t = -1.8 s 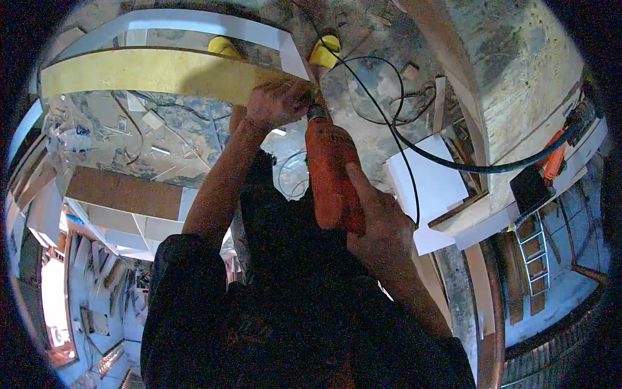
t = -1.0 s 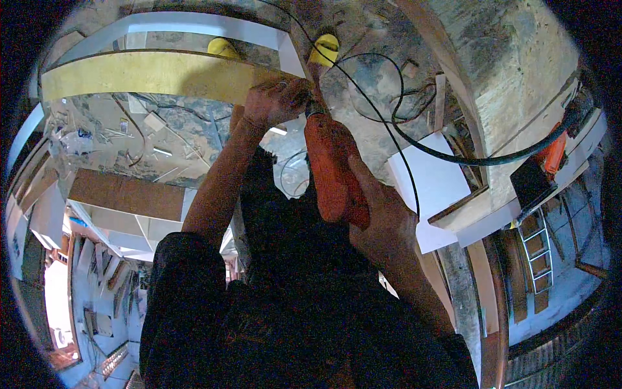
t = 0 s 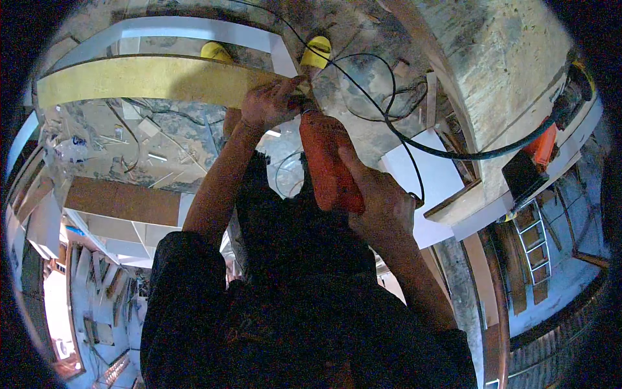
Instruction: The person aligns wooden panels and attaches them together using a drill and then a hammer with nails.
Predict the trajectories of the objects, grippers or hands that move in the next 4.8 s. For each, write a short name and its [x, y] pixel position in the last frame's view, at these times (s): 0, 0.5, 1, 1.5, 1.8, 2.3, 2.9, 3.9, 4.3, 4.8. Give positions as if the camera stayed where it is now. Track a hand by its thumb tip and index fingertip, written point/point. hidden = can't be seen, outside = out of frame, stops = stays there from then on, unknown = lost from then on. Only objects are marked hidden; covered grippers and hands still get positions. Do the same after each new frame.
orange corded drill: [328, 159] [326, 155] [323, 153] [323, 153] [334, 179] [335, 189] [326, 179] [311, 180] stops
left hand: [303, 106]/[301, 78] [303, 108]/[301, 78] [303, 107]/[301, 83] [303, 106]/[300, 88] [296, 99]/[294, 86] [290, 114]/[299, 121] [296, 126]/[295, 114] [275, 118]/[270, 116] [281, 107]/[283, 118] [282, 107]/[286, 114]
right hand: [354, 203]/[346, 148] [354, 195]/[345, 143] [357, 191]/[338, 141] [352, 191]/[338, 143] [360, 215]/[354, 172] [353, 225]/[357, 184] [346, 214]/[349, 174] [333, 217]/[332, 170] [331, 220]/[330, 173] [335, 217]/[333, 172]

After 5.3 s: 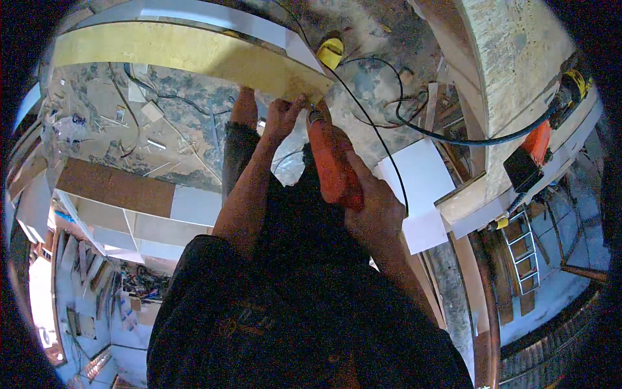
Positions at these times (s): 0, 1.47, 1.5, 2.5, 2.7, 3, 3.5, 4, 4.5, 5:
orange corded drill: [332, 160] [324, 155] [323, 156] [396, 207] [475, 217] [506, 233] [497, 210] stops
red-handled claw hammer: hidden hidden hidden [530, 174] [530, 174] [530, 174] [530, 174] [530, 174] [550, 176] [484, 219]
left hand: [302, 96]/[304, 104] [304, 100]/[307, 104] [304, 100]/[307, 104] [255, 78]/[257, 91] [265, 75]/[266, 89] [248, 102]/[259, 92] [219, 139]/[224, 131] [260, 143]/[262, 129] [236, 195]/[239, 183] [236, 203]/[236, 194]
right hand: [352, 201]/[354, 153] [343, 184]/[345, 141] [345, 183]/[346, 141] [395, 224]/[414, 194] [449, 244]/[454, 218] [482, 243]/[484, 223] [477, 209]/[477, 195] [522, 204]/[527, 200] [538, 170]/[538, 170] [457, 219]/[450, 207]

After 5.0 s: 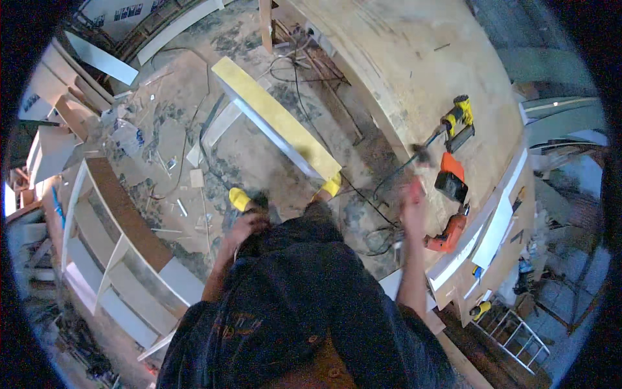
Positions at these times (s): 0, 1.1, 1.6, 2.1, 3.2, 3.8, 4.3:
red-handled claw hammer: [417, 180] hidden [284, 122] [213, 113] [226, 94] [221, 86] [221, 68]
left hand: [263, 224]/[265, 220] [153, 129]/[161, 123] [173, 60]/[183, 60] [189, 68]/[192, 74] [221, 62]/[223, 61] stops
right hand: [406, 190]/[404, 196] [284, 181]/[290, 183] [278, 132]/[280, 141] [208, 120]/[207, 126] [214, 99]/[216, 103] [210, 90]/[211, 96] [213, 75]/[222, 72]

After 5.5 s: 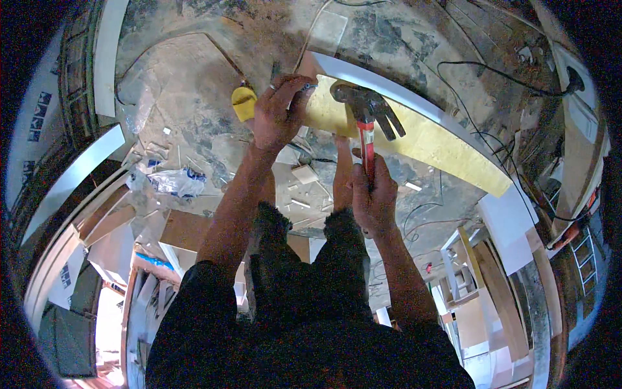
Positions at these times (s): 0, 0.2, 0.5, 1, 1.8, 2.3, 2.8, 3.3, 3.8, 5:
red-handled claw hammer: [366, 141] [365, 140] [363, 139] [361, 148] [358, 140] [386, 145] [384, 163] [349, 188] [348, 195] [341, 175]
small metal nail: [308, 87] [312, 85] [317, 87] hidden hidden [321, 85] [321, 85] [321, 85] [321, 85] hidden
left hand: [307, 91]/[310, 81] [307, 90]/[313, 80] [308, 94]/[317, 80] [307, 99]/[318, 79] [312, 93]/[318, 82] [307, 94]/[317, 78] [252, 127]/[259, 126] [299, 118]/[305, 111] [306, 108]/[309, 98] [305, 102]/[309, 97]
right hand: [355, 167]/[361, 154] [356, 167]/[364, 149] [356, 166]/[363, 149] [354, 166]/[361, 153] [351, 167]/[361, 157] [369, 162]/[371, 163] [366, 179]/[365, 179] [329, 199]/[323, 198] [330, 205]/[325, 204] [329, 195]/[332, 188]

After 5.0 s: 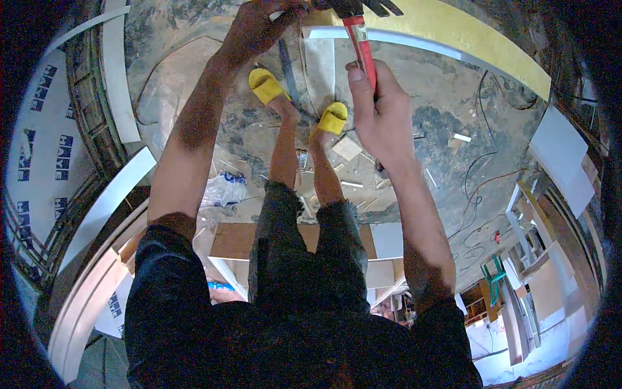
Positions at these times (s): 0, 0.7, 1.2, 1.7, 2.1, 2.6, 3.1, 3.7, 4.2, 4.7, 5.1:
red-handled claw hammer: [361, 49] [345, 43] [364, 59] [347, 43] [362, 54] [351, 43] [352, 60] [435, 219] hidden hidden hidden
left hand: [298, 11]/[301, 7] [297, 15]/[305, 8] [296, 15]/[302, 6] [294, 17]/[298, 7] [302, 17]/[306, 5] [302, 20]/[308, 8] [299, 24]/[306, 15] [221, 68]/[218, 48] [217, 128]/[209, 114] [320, 179]/[315, 165] [371, 131]/[361, 110]
right hand: [355, 74]/[359, 74] [346, 74]/[359, 71] [351, 81]/[364, 78] [348, 71]/[361, 70] [352, 79]/[362, 80] [348, 74]/[360, 71] [352, 84]/[362, 81] [414, 210]/[412, 211] unknown

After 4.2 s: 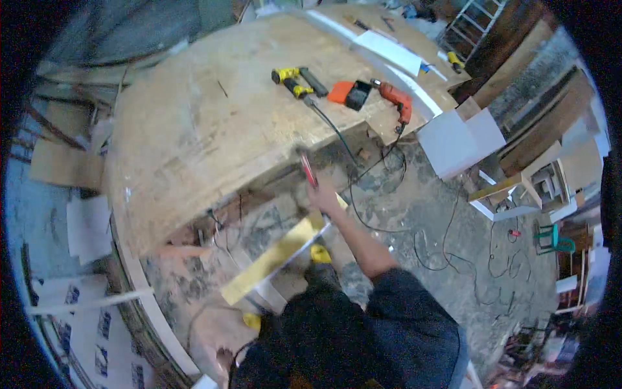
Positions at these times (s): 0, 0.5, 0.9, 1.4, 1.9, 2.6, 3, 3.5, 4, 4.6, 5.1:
orange corded drill: [396, 98] [396, 98] [385, 97] [390, 82] [253, 177] [187, 312] [185, 303] [194, 300] [195, 303] [189, 298] [192, 306]
red-handled claw hammer: [309, 173] [290, 111] stops
left hand: [229, 346]/[224, 342] [269, 348]/[266, 344] [259, 326]/[255, 322] [274, 313]/[274, 312] [214, 252]/[211, 230] [217, 298]/[227, 292] [235, 290]/[243, 290] [244, 293]/[249, 293] [241, 288]/[249, 294] [251, 290]/[253, 289] [254, 290]/[254, 290]
right hand: [306, 187]/[310, 181] [396, 110]/[407, 106] [385, 112]/[386, 115] [391, 106]/[390, 107] [301, 201]/[302, 182] [233, 313]/[223, 291] [226, 309]/[220, 287] [233, 310]/[225, 289] [235, 313]/[227, 293] [227, 306]/[223, 287] [233, 314]/[222, 297]

